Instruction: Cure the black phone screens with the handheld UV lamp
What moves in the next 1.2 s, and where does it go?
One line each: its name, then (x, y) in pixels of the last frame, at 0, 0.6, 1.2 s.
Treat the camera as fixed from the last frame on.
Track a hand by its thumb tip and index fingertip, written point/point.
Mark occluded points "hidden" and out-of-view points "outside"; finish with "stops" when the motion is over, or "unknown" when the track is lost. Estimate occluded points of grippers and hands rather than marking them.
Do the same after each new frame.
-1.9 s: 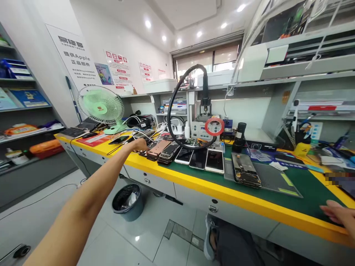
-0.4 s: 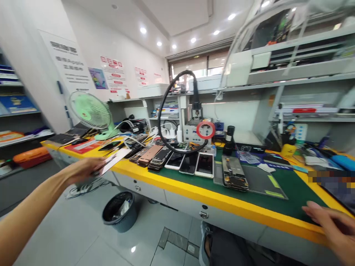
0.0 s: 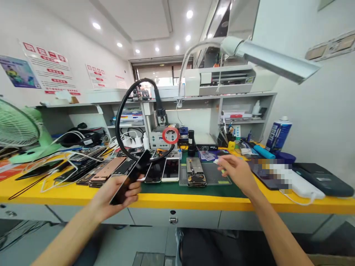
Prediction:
black phone screen: (131, 178) (179, 134) (182, 139)
left hand: (134, 182)/(138, 176) (175, 129)/(189, 132) (176, 134)/(188, 136)
right hand: (218, 158)/(218, 160) (188, 143)/(192, 142) (190, 142)/(193, 142)

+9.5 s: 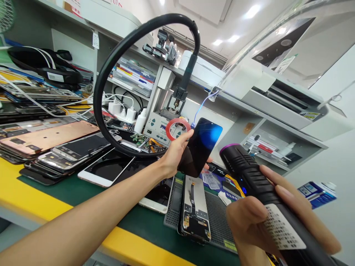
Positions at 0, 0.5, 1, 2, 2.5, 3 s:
black phone screen: (200, 148) (202, 148) (202, 150) (204, 152) (203, 147) (197, 140)
black handheld UV lamp: (265, 203) (261, 200) (259, 201) (249, 200) (230, 205) (218, 211)
left hand: (193, 130)/(211, 153) (194, 131)/(212, 154) (196, 133)/(213, 155) (200, 136)/(217, 156) (194, 134)/(207, 148) (188, 125)/(207, 137)
right hand: (237, 183)/(271, 167) (241, 196)/(294, 198) (233, 191)/(292, 190) (239, 195)/(280, 188) (211, 203)/(244, 200) (196, 212)/(223, 199)

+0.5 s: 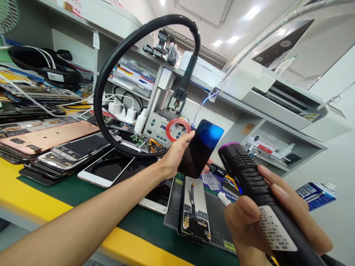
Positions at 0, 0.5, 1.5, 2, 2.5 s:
black phone screen: (201, 149) (202, 150) (204, 153) (203, 148) (197, 140)
black handheld UV lamp: (261, 201) (258, 202) (248, 200) (229, 206) (217, 212)
left hand: (194, 131)/(212, 154) (196, 133)/(213, 156) (200, 136)/(217, 157) (194, 134)/(207, 149) (188, 125)/(207, 138)
right hand: (240, 196)/(293, 198) (233, 191)/(291, 191) (239, 195)/(279, 188) (211, 203)/(244, 200) (195, 213)/(223, 200)

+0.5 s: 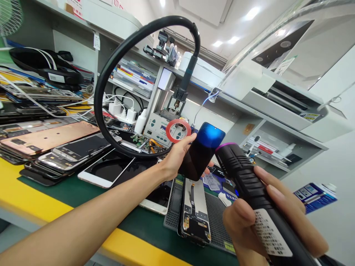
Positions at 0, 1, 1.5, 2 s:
black phone screen: (202, 151) (204, 153) (203, 148) (197, 141)
black handheld UV lamp: (258, 202) (248, 201) (229, 207) (217, 213)
left hand: (195, 133)/(213, 156) (200, 137)/(217, 157) (194, 134)/(207, 149) (188, 125)/(207, 138)
right hand: (233, 192)/(291, 192) (239, 196)/(278, 189) (211, 204)/(243, 201) (195, 214)/(223, 201)

